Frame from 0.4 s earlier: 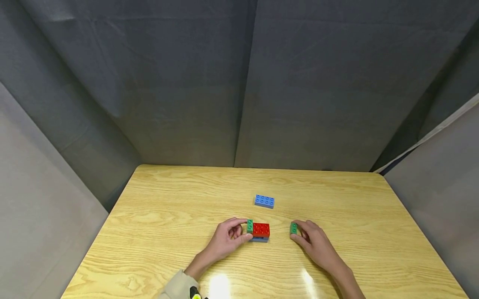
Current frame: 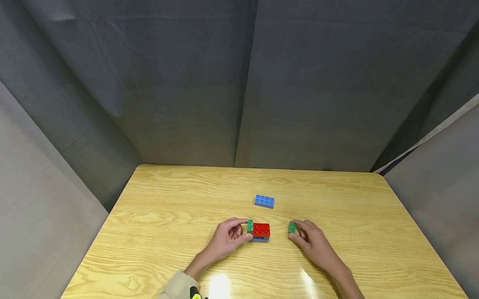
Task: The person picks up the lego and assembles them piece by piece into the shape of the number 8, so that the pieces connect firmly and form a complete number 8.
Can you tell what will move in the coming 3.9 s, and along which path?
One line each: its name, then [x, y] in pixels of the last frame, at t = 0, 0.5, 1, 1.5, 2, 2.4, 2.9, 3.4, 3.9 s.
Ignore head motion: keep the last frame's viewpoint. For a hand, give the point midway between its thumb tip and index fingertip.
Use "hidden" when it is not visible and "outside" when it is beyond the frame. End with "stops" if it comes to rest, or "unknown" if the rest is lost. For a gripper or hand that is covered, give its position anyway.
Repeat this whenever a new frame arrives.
small green lego brick: [292, 228] [289, 227] [287, 225] [286, 224] [283, 225] [281, 226] [278, 227] [275, 229] [273, 229]
right hand: [295, 226] [292, 224] [290, 223] [288, 222] [286, 223] [284, 224] [281, 225] [277, 227] [275, 227]

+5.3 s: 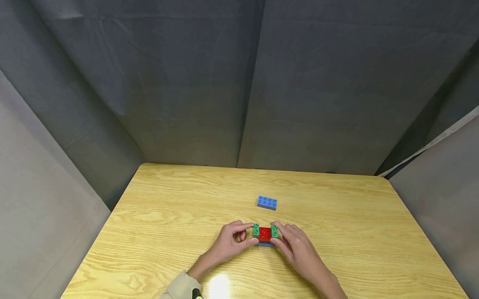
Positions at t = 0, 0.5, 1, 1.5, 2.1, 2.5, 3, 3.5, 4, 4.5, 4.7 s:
left hand: [263, 231] [263, 230] [263, 230] [263, 231] [263, 230] [263, 230] [263, 231] [263, 231] [259, 230] [256, 222] unknown

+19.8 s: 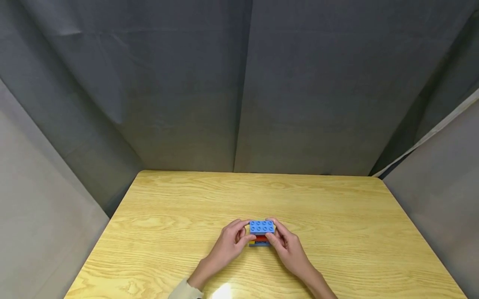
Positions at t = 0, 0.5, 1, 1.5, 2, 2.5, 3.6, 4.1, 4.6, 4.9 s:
small green lego brick: hidden hidden [268, 234] [268, 233] [268, 233] [268, 232] [267, 230] [266, 228] [266, 221] [266, 221]
long light blue lego brick: [261, 228] [260, 227] [259, 226] [259, 225] [259, 224] [259, 223] [259, 220] [258, 218] [257, 213] [257, 213]
multicolored lego assembly: [260, 240] [259, 240] [259, 237] [259, 236] [258, 236] [258, 236] [258, 236] [257, 235] [257, 231] [257, 231]

